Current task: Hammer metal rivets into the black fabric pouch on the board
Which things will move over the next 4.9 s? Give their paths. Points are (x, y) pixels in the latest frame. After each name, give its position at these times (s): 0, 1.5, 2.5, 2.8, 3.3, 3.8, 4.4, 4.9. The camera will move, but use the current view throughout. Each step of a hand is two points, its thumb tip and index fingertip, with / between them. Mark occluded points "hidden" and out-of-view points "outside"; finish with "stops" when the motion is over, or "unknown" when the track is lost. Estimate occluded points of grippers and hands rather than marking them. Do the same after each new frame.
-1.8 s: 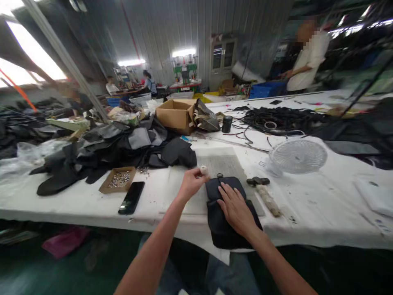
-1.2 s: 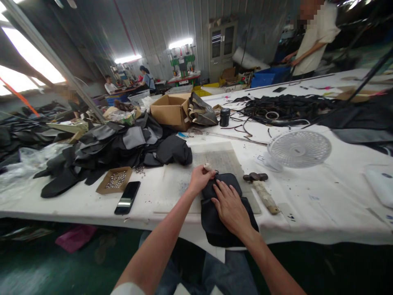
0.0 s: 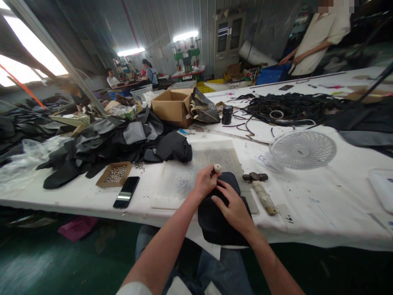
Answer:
white-topped rivet punch: (217, 170) (217, 171) (209, 168) (189, 161) (186, 171) (186, 170) (186, 170) (183, 171)
left hand: (220, 174)/(219, 175) (218, 175)/(219, 177) (216, 171)/(215, 172) (199, 158)/(200, 161) (195, 173)/(192, 174) (193, 173)/(191, 173) (193, 173)/(191, 171) (190, 173)/(189, 175)

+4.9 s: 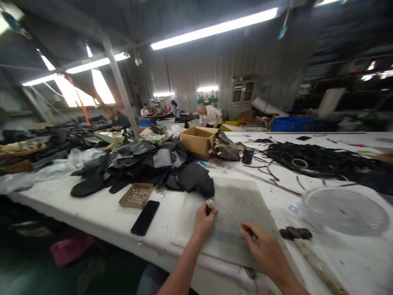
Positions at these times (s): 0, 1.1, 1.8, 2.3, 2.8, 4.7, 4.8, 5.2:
black fabric pouch: (195, 178) (203, 184) (223, 211) (235, 208) (238, 231) (261, 260) (261, 260) (262, 266)
white-topped rivet punch: (209, 205) (199, 203) (194, 203) (195, 203) (196, 202) (199, 202) stops
left hand: (218, 209)/(215, 211) (207, 204)/(206, 206) (201, 200)/(201, 204) (200, 199)/(201, 204) (201, 200)/(202, 205) (205, 202)/(205, 205) stops
right hand: (242, 230)/(239, 226) (227, 189)/(223, 191) (221, 196)/(226, 193) (242, 188)/(245, 186) (246, 244)/(245, 237) outside outside (253, 244)/(247, 221)

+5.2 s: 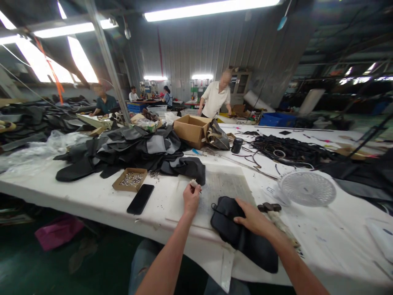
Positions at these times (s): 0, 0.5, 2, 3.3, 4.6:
black fabric pouch: (242, 231) (243, 230) (264, 257) (233, 225) (234, 226)
white-topped rivet punch: (193, 185) (195, 185) (197, 185) (200, 184) (205, 184)
left hand: (200, 184)/(199, 187) (201, 185)/(200, 187) (203, 187)/(201, 188) (207, 186)/(204, 188) (213, 185)/(209, 186)
right hand: (237, 215)/(233, 198) (238, 217)/(237, 200) (270, 237)/(263, 233) (229, 217)/(229, 203) (230, 218)/(229, 205)

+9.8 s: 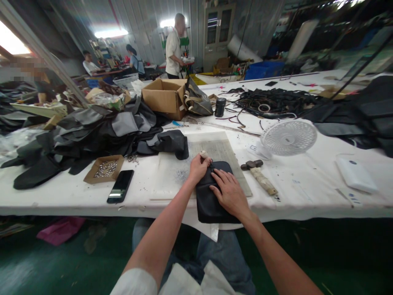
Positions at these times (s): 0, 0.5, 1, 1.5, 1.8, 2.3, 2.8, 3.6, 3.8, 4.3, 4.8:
hammer with pale wrapped handle: (260, 176) (260, 176) (260, 176) (260, 176) (260, 176) (260, 176) (258, 176) (223, 159) (233, 140) (238, 141) hidden
white-topped rivet punch: (203, 156) (203, 155) (202, 155) (204, 156) (204, 156) (210, 157) (212, 160) stops
left hand: (209, 158)/(209, 159) (209, 158)/(209, 160) (209, 156)/(208, 159) (209, 159)/(210, 161) (209, 159)/(209, 161) (212, 162)/(212, 163) (214, 164)/(214, 164) (213, 163)/(214, 164) stops
right hand: (212, 186)/(210, 173) (212, 186)/(211, 174) (212, 186)/(210, 174) (212, 186)/(211, 174) (212, 186)/(211, 173) (211, 186)/(211, 174) (256, 180)/(267, 177) (223, 164)/(223, 157) (230, 148)/(236, 128) (233, 151)/(242, 130) unknown

